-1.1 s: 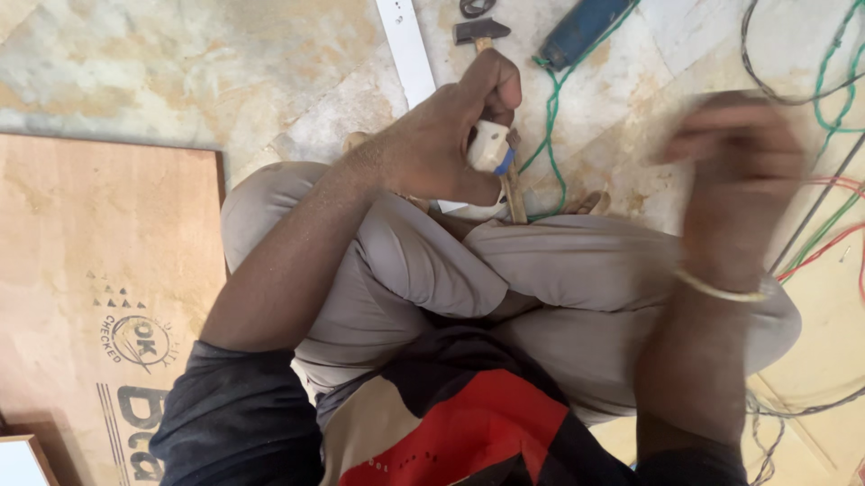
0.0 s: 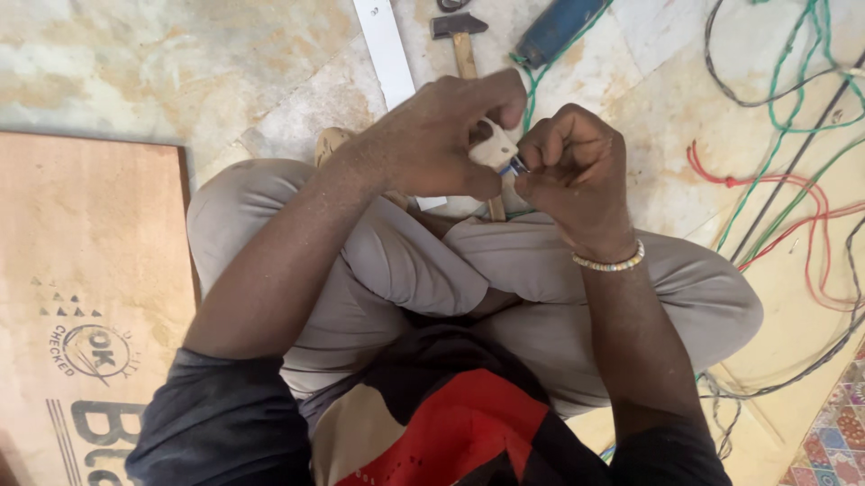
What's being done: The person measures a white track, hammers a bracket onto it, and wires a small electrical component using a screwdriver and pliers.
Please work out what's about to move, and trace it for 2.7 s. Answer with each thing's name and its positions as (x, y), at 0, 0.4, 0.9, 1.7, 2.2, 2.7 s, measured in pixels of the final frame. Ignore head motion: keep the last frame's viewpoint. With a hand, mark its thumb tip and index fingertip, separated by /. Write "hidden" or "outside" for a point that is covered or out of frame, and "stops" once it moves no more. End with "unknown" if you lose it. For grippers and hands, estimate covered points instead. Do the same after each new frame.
left hand: (491, 178)/(501, 120) (494, 172)/(505, 126) (498, 181)/(510, 129) (496, 176)/(513, 128) (512, 173)/(521, 122) (516, 176)/(520, 122)
right hand: (517, 180)/(547, 162) (521, 172)/(550, 171) (511, 183)/(552, 198) (526, 197)/(585, 227) (533, 173)/(584, 192) (538, 179)/(593, 195)

